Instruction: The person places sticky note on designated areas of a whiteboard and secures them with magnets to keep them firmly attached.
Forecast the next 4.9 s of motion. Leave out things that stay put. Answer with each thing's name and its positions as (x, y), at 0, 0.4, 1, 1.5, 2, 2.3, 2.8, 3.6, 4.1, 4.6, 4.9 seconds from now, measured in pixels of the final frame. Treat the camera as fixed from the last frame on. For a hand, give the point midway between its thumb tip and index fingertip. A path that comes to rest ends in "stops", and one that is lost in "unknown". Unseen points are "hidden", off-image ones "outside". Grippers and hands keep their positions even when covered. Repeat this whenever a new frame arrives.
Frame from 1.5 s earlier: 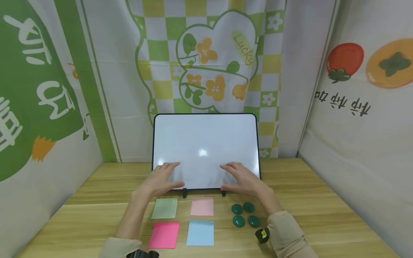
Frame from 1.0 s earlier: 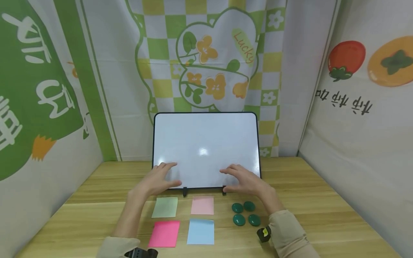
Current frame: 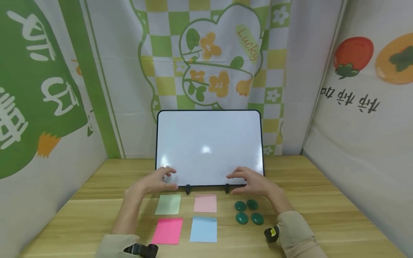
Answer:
left hand: (173, 178) (170, 183) (165, 189) (161, 192) (158, 192) (156, 194) (157, 194) (157, 195) (157, 196) (156, 193) (155, 192)
right hand: (223, 184) (224, 187) (228, 190) (228, 194) (230, 196) (230, 197) (231, 199) (232, 202) (232, 204) (231, 202) (230, 200)

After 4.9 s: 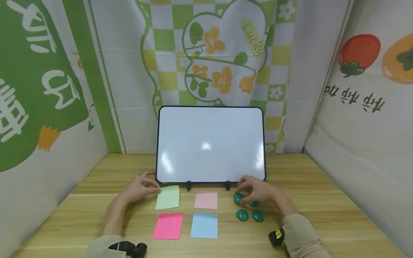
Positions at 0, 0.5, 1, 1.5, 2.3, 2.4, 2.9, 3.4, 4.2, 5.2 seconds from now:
light green sticky note: (168, 197) (170, 191) (173, 185) (173, 177) (175, 160) (176, 158) (177, 153) stops
round green magnet: (239, 199) (237, 189) (233, 182) (227, 175) (216, 167) (214, 166) (206, 162) (202, 158) (194, 154) (184, 149)
left hand: (156, 188) (155, 182) (158, 178) (158, 171) (161, 153) (162, 151) (164, 146) stops
right hand: (231, 198) (230, 189) (227, 181) (220, 174) (210, 168) (208, 166) (200, 162) (196, 158) (189, 153) (180, 148)

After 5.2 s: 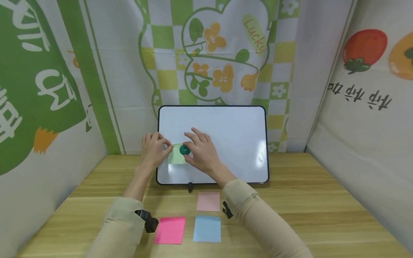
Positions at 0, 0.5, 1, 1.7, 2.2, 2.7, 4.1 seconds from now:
round green magnet: (185, 150) (183, 148) (179, 147) stops
right hand: (180, 149) (178, 147) (175, 146) stops

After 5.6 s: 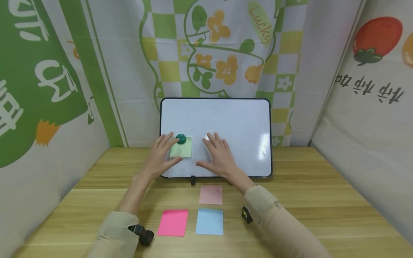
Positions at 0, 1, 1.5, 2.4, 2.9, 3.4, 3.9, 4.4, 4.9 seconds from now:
left hand: (176, 148) (179, 152) (181, 157) (193, 162) (194, 169) (195, 175) (196, 178) (198, 183) (196, 186)
right hand: (195, 151) (206, 156) (211, 159) (217, 169) (220, 175) (224, 182) (226, 188) (228, 194) (228, 195)

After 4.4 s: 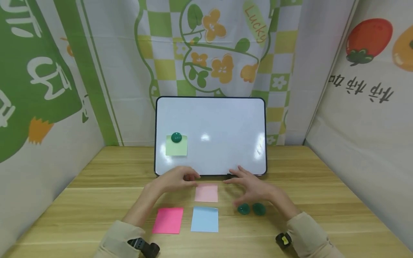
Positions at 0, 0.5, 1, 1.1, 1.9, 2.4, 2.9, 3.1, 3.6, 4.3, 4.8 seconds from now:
light pink sticky note: (206, 193) (206, 193) (206, 193) (206, 193) (203, 198) (201, 197) (202, 196) (202, 196) (202, 196) (204, 182) (204, 176)
round green magnet: (243, 209) (243, 209) (243, 209) (243, 209) (243, 209) (243, 209) (243, 208) (241, 208) (238, 203) (235, 194) (233, 187)
left hand: (194, 181) (192, 184) (192, 186) (192, 187) (191, 186) (190, 185) (190, 184) (190, 184) (190, 184) (191, 172) (190, 167)
right hand: (223, 192) (223, 193) (225, 195) (227, 197) (229, 200) (234, 205) (236, 207) (234, 206) (230, 201) (227, 193) (226, 186)

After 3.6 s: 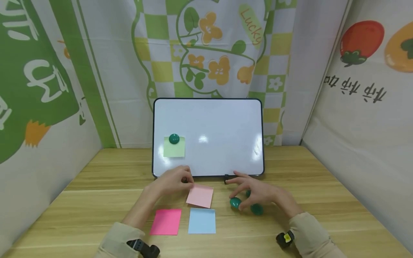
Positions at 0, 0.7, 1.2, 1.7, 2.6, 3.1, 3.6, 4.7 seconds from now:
light pink sticky note: (200, 196) (202, 182) (202, 176) (202, 168) (201, 158) (199, 153) (199, 149) (197, 146)
round green magnet: (236, 204) (232, 194) (231, 188) (226, 178) (219, 163) (215, 158) (209, 152) (200, 142)
left hand: (188, 185) (189, 173) (187, 168) (188, 160) (186, 151) (184, 146) (184, 142) (184, 138)
right hand: (228, 201) (225, 193) (223, 187) (219, 178) (212, 164) (208, 159) (203, 153) (195, 143)

